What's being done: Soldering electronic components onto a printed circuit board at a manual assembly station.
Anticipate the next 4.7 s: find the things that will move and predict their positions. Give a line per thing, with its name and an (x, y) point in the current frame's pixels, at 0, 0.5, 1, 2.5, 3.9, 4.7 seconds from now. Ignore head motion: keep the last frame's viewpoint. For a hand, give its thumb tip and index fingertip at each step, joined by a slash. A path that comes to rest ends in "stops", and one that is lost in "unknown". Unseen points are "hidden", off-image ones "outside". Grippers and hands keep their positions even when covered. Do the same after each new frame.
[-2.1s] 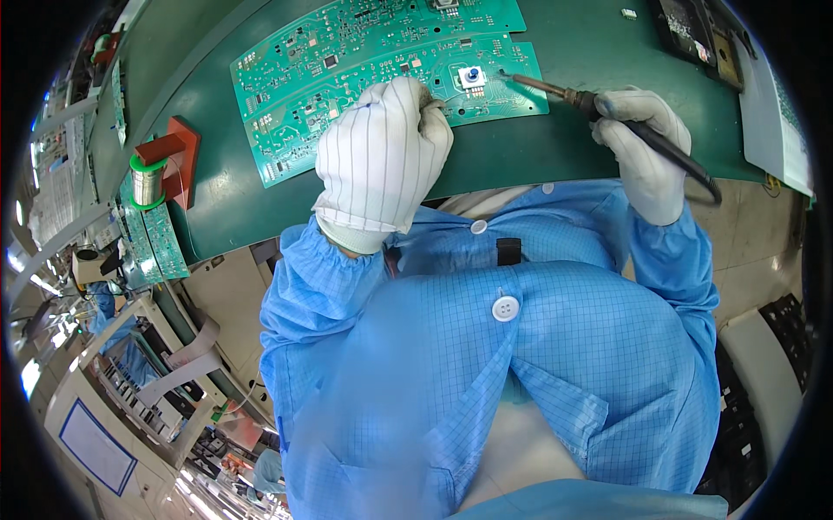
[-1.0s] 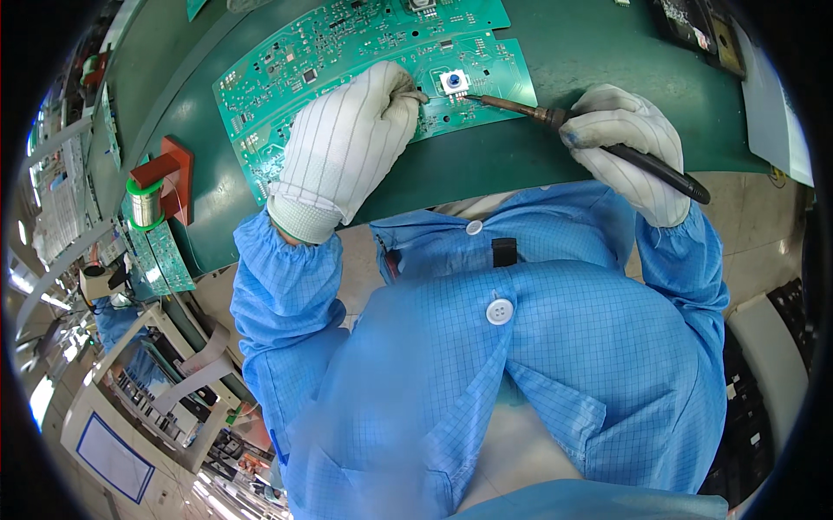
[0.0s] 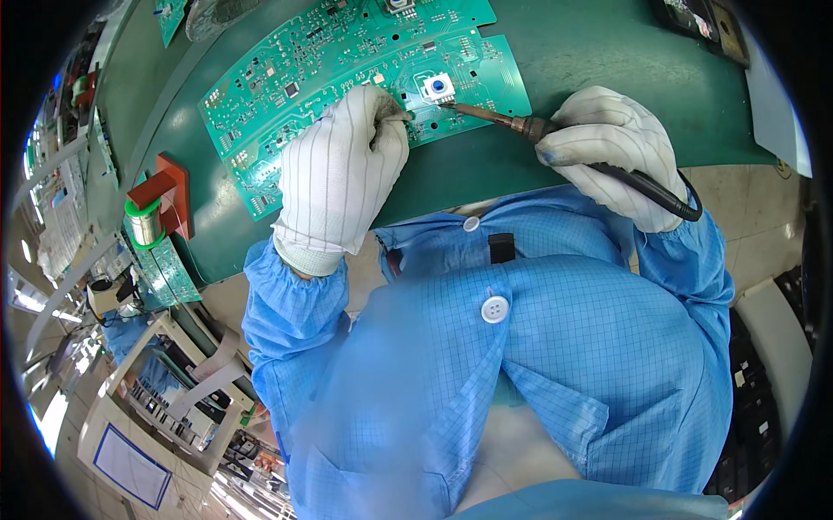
soldering iron: (562, 135) (551, 137) (547, 141) (536, 147) (679, 77) (656, 72)
green circuit board with blue knob: (333, 57) (333, 57) (333, 57) (333, 57) (400, 25) (405, 23)
green circuit board with blue knob: (370, 120) (370, 120) (370, 120) (370, 120) (428, 100) (430, 95)
left hand: (390, 117)/(381, 113) (390, 117)/(380, 113) (391, 117)/(380, 113) (401, 117)/(389, 110) (230, 100)/(234, 95) (220, 85)/(229, 77)
right hand: (560, 168)/(550, 149) (551, 169)/(543, 151) (548, 168)/(539, 152) (547, 173)/(523, 159) (661, 71)/(671, 49) (649, 69)/(655, 44)

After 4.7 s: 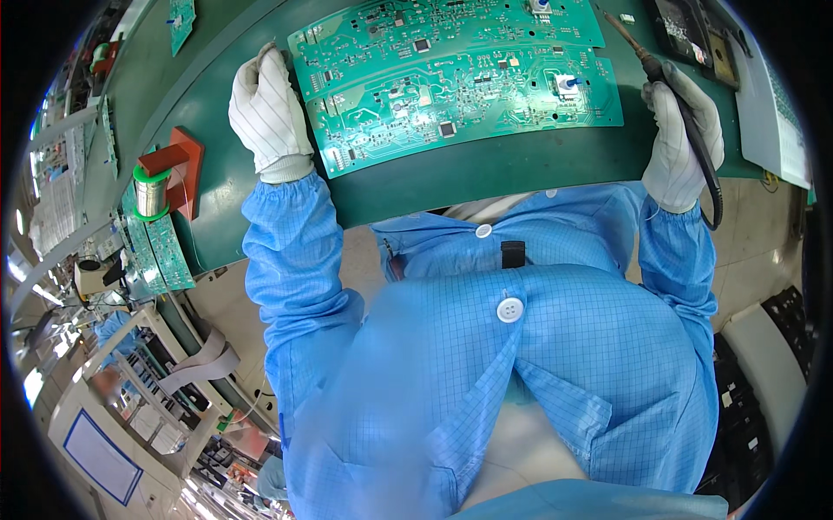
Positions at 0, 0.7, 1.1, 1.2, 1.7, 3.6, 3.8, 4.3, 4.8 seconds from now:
soldering iron: (669, 91) (662, 80) (656, 76) (658, 74) (677, 83) (737, 45) hidden hidden hidden
solder wire strand: hidden (315, 139) (311, 161) (311, 160) (315, 180) (314, 178) (305, 190) (338, 225) hidden
green circuit board with blue knob: (445, 34) (441, 33) (438, 30) (434, 29) (430, 56) (454, 52) (440, 56) (516, 120) (521, 138)
green circuit board with blue knob: (462, 101) (457, 101) (450, 97) (446, 98) (450, 142) (476, 139) (466, 141) (494, 117) (501, 109)
left hand: (268, 54)/(273, 52) (270, 72)/(267, 51) (281, 60)/(282, 58) (301, 71)/(295, 54) (299, 101)/(288, 90) (299, 106)/(275, 107) (290, 115)/(262, 121) (326, 142)/(281, 156) (355, 103)/(331, 85)
right hand: (661, 91)/(667, 70) (649, 90)/(656, 70) (659, 84)/(665, 65) (661, 84)/(666, 67) (682, 89)/(688, 75) unknown

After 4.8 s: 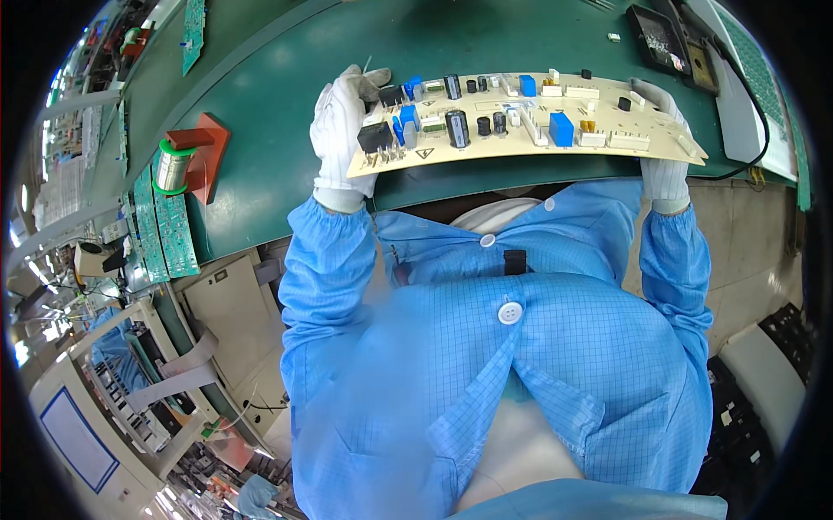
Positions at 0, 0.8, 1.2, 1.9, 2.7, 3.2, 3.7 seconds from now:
solder wire strand: hidden hidden hidden hidden (225, 170) (267, 150) (308, 95)
green circuit board with blue knob: (527, 136) (529, 150) (529, 151) hidden (154, 42) (175, 44) (175, 44)
green circuit board with blue knob: (514, 94) (529, 95) (536, 99) hidden outside outside outside
left hand: (384, 99)/(366, 80) (398, 103)/(369, 76) (412, 109)/(367, 78) unknown

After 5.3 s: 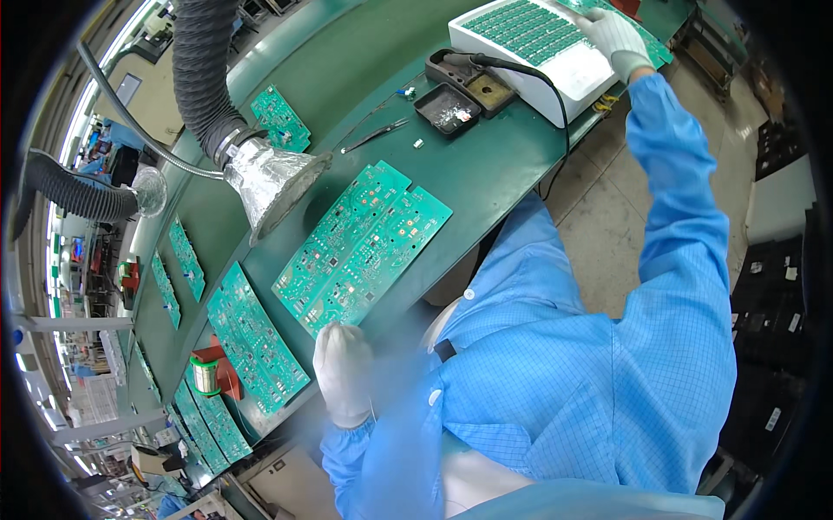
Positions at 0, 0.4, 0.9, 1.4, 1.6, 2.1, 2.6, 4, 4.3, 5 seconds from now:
soldering iron: (479, 60) (479, 60) (479, 60) (479, 60) (479, 60) (479, 60) hidden hidden (552, 76) (465, 207)
solder wire strand: (372, 406) (372, 394) hidden hidden hidden (362, 215) (367, 219) (393, 212) hidden hidden
rotary encoder with blue shaft: hidden hidden (469, 82) (370, 243) (374, 242) (355, 199) (355, 205) (382, 196) stops
rotary encoder with blue shaft: hidden hidden (469, 80) (387, 242) (391, 243) (373, 245) hidden (403, 228) (427, 243) (427, 243)
left hand: (340, 331)/(349, 337) (362, 323)/(363, 317) (371, 271)/(371, 261) (409, 233)/(366, 235) (412, 238)/(367, 238) (399, 241)/(363, 236) (384, 244)/(368, 239) (412, 243)/(396, 226) (364, 246)/(356, 241) (349, 191)/(340, 193)
right hand: (580, 20)/(584, 22) (599, 31)/(606, 31) (500, 75)/(492, 86) (408, 215)/(409, 235) (403, 222)/(387, 211) (373, 200)/(370, 191) (370, 205)/(366, 193) unknown

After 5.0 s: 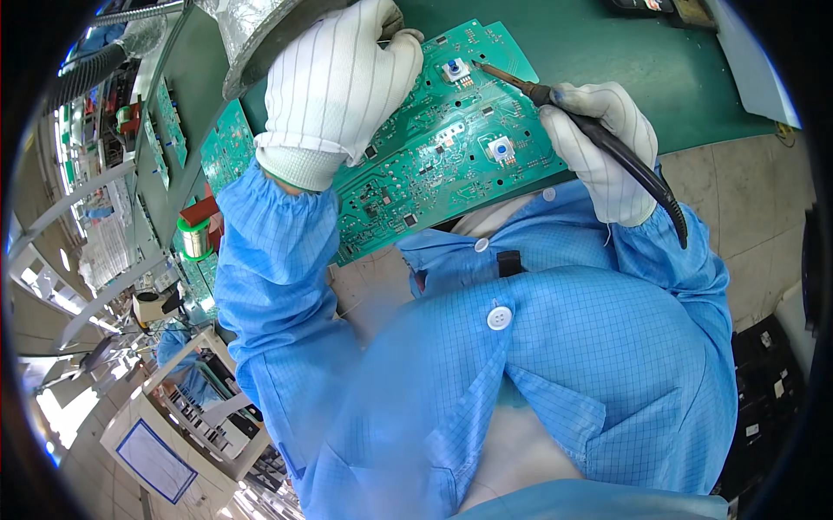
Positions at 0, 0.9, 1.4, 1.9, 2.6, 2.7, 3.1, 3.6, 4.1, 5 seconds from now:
soldering iron: (573, 114) (573, 106) (578, 103) (575, 101) (561, 142) (527, 157) (487, 146) (494, 129) (491, 130) (548, 114)
solder wire strand: hidden hidden hidden (433, 37) (431, 38) (443, 52) (452, 53) (458, 51) (462, 50) (438, 19)
green double circuit board panel: (423, 143) (423, 143) (423, 143) (423, 143) (423, 143) (423, 143) (423, 143) (423, 143) (423, 143) (418, 125)
left hand: (399, 36)/(382, 36) (426, 30)/(419, 23) (445, 30)/(434, 25) (471, 53)/(412, 55) (413, 59)/(411, 49) (419, 59)/(405, 60) (428, 58)/(409, 61) (434, 63)/(419, 59) (441, 58)/(429, 51) (463, 40)/(411, 46)
right hand: (542, 121)/(556, 99) (544, 120)/(555, 95) (549, 118)/(557, 93) (549, 118)/(557, 93) (545, 131)/(555, 118) (524, 135)/(526, 125) (500, 121)/(488, 107) (506, 110)/(497, 97) (504, 108)/(494, 94) (547, 109)/(541, 91)

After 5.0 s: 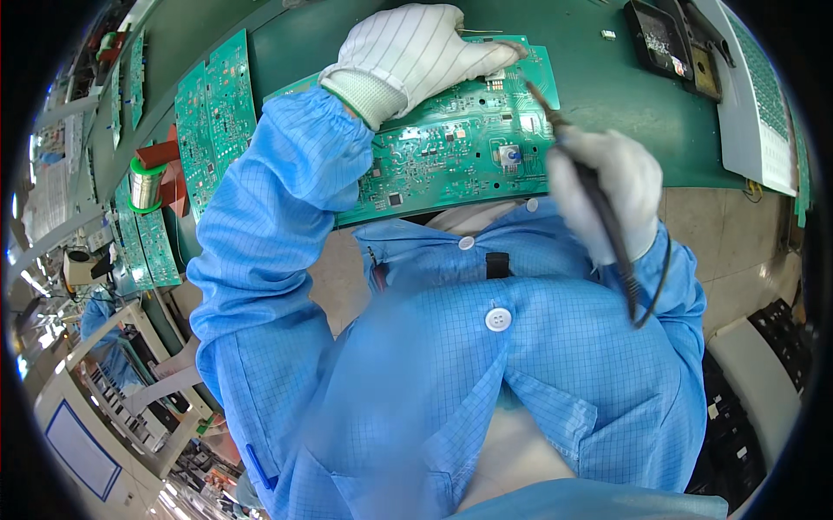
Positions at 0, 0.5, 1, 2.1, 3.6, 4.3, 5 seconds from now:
soldering iron: (579, 166) (616, 121) (619, 111) (607, 139) (599, 148) (589, 146) (592, 146)
solder wire strand: (479, 31) (463, 88) (465, 86) (481, 94) (483, 100) (481, 96) (488, 98)
left hand: (497, 60)/(438, 47) (441, 92)/(426, 88) (442, 90)/(424, 84) (455, 88)/(446, 80) (455, 97)/(451, 89) (457, 95)/(449, 86) (471, 101)/(463, 87)
right hand: (558, 152)/(566, 137) (596, 118)/(600, 98) (606, 108)/(604, 91) (593, 157)/(592, 141) (589, 175)/(590, 157) (588, 172)/(578, 150) (592, 179)/(579, 150)

